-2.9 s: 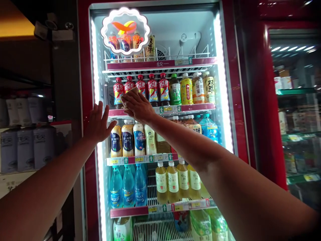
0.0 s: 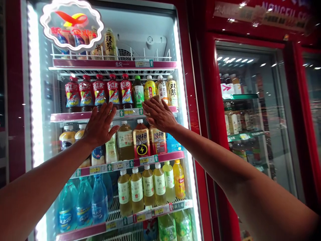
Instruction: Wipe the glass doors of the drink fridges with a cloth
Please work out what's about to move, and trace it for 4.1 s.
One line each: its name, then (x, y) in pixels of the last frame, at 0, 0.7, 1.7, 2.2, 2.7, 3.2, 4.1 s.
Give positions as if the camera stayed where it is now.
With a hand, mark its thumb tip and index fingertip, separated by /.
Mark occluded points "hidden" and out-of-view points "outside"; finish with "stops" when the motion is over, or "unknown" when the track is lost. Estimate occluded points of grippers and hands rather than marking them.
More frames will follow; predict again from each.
small brown cloth: (152, 104) (171, 104) (187, 105) (194, 105) (192, 94) (190, 92) (182, 97)
left hand: (118, 125)/(117, 106) (118, 126)/(115, 109) (119, 127)/(116, 110) (117, 126)/(116, 110) (118, 126)/(116, 110) (119, 128)/(114, 109) (126, 121)/(126, 103)
right hand: (146, 118)/(143, 104) (164, 117)/(163, 101) (178, 115)/(178, 100) (183, 112)/(185, 99) (182, 99)/(183, 87) (179, 99)/(181, 87) (173, 105)/(173, 93)

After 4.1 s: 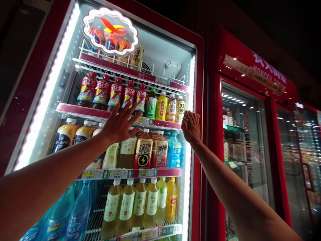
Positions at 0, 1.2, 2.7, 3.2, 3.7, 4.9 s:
small brown cloth: (192, 118) (171, 115) (138, 115) (135, 107) (128, 103) (88, 100)
left hand: (138, 128)/(144, 112) (140, 130)/(143, 114) (132, 120)/(123, 98) (122, 120)/(119, 103) (95, 123)/(103, 111) (56, 114)/(75, 107)
right hand: (183, 123)/(184, 112) (166, 123)/(164, 111) (135, 121)/(132, 109) (130, 116)/(127, 105) (120, 112)/(117, 100) (78, 111)/(77, 97)

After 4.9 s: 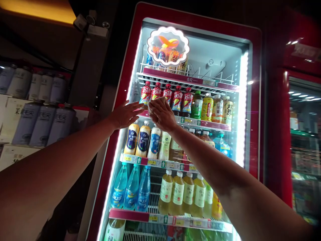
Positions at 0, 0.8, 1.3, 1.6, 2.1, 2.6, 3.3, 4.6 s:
small brown cloth: (156, 105) (141, 101) (134, 99) (134, 84) (131, 78) (140, 84) (169, 86) (186, 102)
left hand: (138, 117)/(146, 111) (128, 112)/(130, 99) (124, 112)/(125, 95) (122, 111)/(123, 94) (122, 112)/(124, 94) (132, 116)/(131, 99) (133, 111)/(133, 102) (161, 108)/(162, 94)
right hand: (151, 114)/(148, 103) (134, 110)/(133, 99) (125, 109)/(120, 100) (123, 92)/(122, 85) (123, 84)/(123, 75) (136, 94)/(133, 83) (162, 95)/(160, 85) (187, 111)/(181, 101)

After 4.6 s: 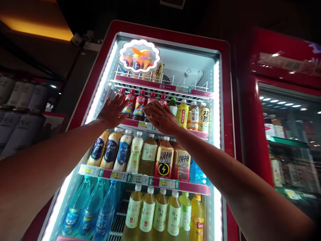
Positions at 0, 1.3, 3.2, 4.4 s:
small brown cloth: (152, 108) (220, 114) hidden (155, 86)
left hand: (127, 114)/(129, 100) (133, 110)/(131, 99) (132, 112)/(133, 98) (127, 107)/(130, 95)
right hand: (152, 117)/(147, 107) (210, 121)/(211, 109) unknown

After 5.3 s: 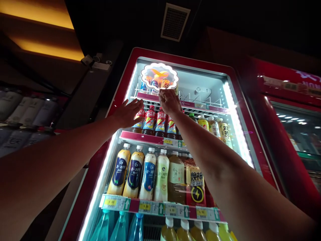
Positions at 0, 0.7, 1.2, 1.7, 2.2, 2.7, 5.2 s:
small brown cloth: (166, 94) (134, 92) (125, 84) (145, 85) (169, 86) (179, 90) (245, 106)
left hand: (142, 118)/(143, 105) (126, 116)/(122, 102) (125, 118)/(122, 101) (125, 118)/(123, 102) (124, 116)/(125, 106) (151, 117)/(150, 106) (193, 121)/(188, 111)
right hand: (157, 95)/(156, 91) (128, 94)/(126, 90) (120, 87)/(118, 84) unknown

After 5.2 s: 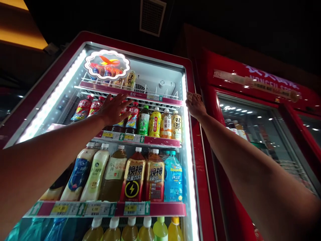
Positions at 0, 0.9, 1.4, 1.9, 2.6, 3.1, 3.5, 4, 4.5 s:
small brown cloth: (194, 98) (168, 93) (145, 87) (128, 83) (118, 76) (91, 75) (66, 74) (54, 80) (78, 85)
left hand: (131, 111)/(131, 101) (123, 120)/(129, 108) (117, 121)/(126, 111) (90, 109)/(99, 99) (63, 108)/(72, 96) (61, 109)/(67, 97) (51, 112)/(60, 102) (43, 117)/(49, 104) (46, 119)/(46, 104)
right hand: (187, 100)/(185, 94) (166, 100)/(164, 92) (143, 91)/(142, 84) (123, 89)/(123, 82) (109, 79)/(112, 75) unknown

